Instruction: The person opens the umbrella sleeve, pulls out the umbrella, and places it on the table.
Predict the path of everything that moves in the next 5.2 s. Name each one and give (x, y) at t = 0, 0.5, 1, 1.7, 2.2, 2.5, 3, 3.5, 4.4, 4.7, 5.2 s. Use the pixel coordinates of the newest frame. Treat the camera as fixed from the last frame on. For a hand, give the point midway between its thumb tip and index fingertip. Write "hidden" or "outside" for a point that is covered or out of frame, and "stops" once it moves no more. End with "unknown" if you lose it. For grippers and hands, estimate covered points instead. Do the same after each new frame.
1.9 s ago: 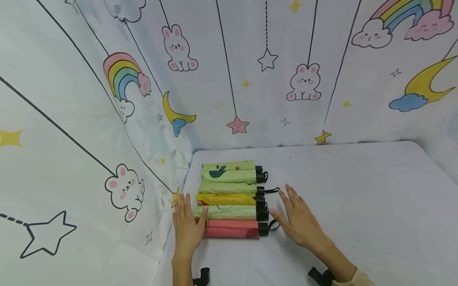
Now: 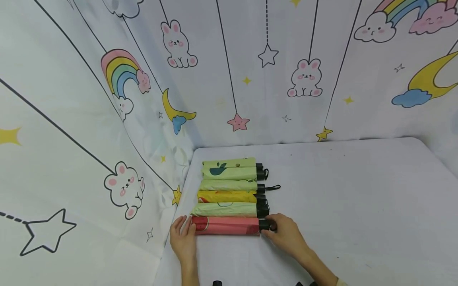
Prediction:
red and black folded umbrella: (264, 225) (264, 225) (264, 225) (264, 225) (267, 226) (269, 226) (273, 226) (277, 228) (283, 230) (286, 230) (292, 231)
right hand: (266, 227) (265, 229) (263, 226) (266, 225) (272, 224) (276, 224) (285, 225) (292, 226) (305, 228) (310, 228) (320, 229)

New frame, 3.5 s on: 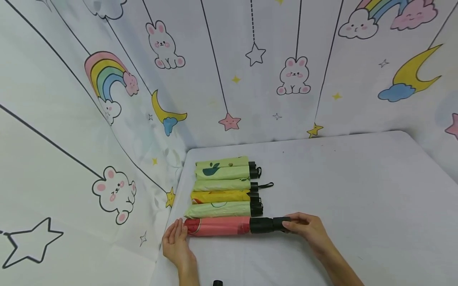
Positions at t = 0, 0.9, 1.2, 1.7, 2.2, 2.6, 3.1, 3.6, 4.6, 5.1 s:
red and black folded umbrella: (270, 225) (276, 226) (279, 227) (285, 228) (289, 227) (293, 227) (297, 229) (300, 230) (310, 233) (312, 233)
right hand: (285, 223) (297, 223) (303, 224) (312, 224) (321, 225) (328, 226) (336, 227) (343, 229) (356, 232) (355, 230)

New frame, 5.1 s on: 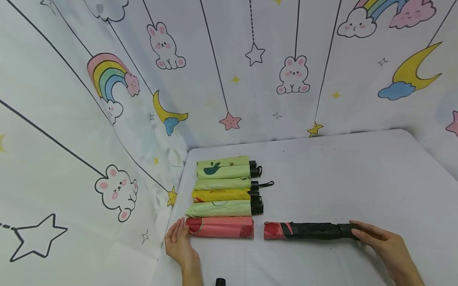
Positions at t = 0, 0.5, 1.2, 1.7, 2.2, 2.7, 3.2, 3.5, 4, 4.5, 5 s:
left hand: (181, 225) (181, 225) (181, 220) (180, 216) stops
right hand: (355, 228) (350, 230) (342, 217) (317, 210) (297, 203) (281, 201) (269, 205) (265, 205) (261, 208) (261, 208) (255, 209)

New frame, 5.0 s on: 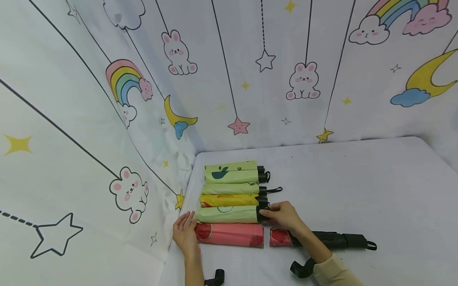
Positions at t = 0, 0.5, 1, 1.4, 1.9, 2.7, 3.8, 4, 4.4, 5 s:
green and black folded umbrella: (263, 214) (262, 214) (262, 214) (264, 215) (267, 215) (273, 215) (278, 215) (278, 215) (281, 216) (283, 215)
right hand: (264, 214) (263, 214) (265, 213) (269, 212) (276, 212) (286, 212) (296, 212) (297, 213) (300, 215) (305, 215)

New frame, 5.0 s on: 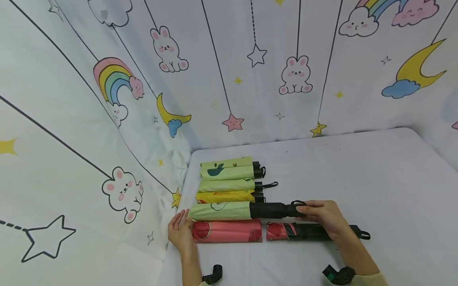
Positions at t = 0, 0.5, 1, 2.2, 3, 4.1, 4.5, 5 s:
green and black folded umbrella: (278, 210) (281, 209) (286, 209) hidden (307, 214) stops
left hand: (185, 216) (184, 216) (184, 216) (184, 217) (185, 216) (187, 208) (188, 203) (190, 201)
right hand: (300, 208) (307, 208) (318, 210) unknown

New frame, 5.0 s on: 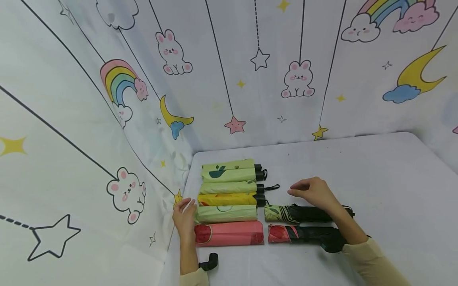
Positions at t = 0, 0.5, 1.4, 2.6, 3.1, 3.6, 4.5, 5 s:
right hand: (291, 191) (273, 196) (264, 201) (257, 193) (259, 192) (264, 191) (273, 190) (278, 189)

